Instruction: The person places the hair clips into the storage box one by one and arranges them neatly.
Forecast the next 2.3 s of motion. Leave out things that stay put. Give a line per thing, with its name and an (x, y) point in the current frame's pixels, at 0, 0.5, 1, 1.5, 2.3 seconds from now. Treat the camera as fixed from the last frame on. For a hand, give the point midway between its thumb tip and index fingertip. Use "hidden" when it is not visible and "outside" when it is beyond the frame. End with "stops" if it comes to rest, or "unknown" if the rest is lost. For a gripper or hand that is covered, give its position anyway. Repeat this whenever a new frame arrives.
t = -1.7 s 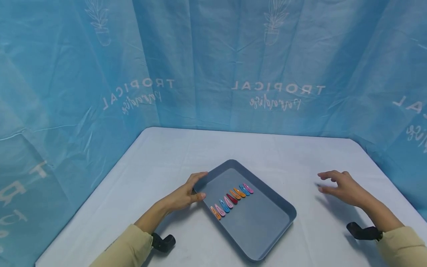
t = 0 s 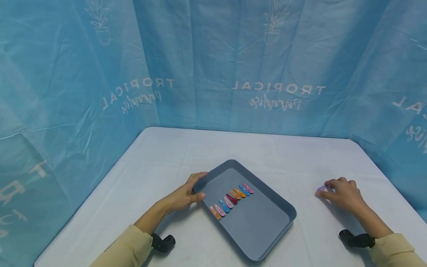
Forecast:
purple hair clip: (322, 189) (321, 188) (281, 171) (253, 182) (253, 186)
right hand: (316, 188) (314, 187) (274, 171) (246, 181) (245, 186)

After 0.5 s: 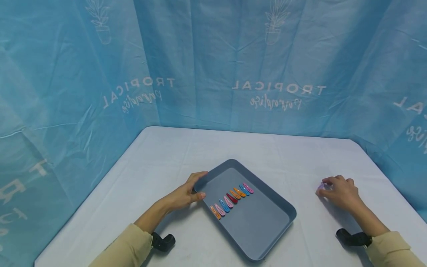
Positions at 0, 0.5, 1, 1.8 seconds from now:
purple hair clip: (321, 188) (281, 171) (253, 182) (253, 185)
right hand: (314, 187) (274, 171) (246, 181) (245, 186)

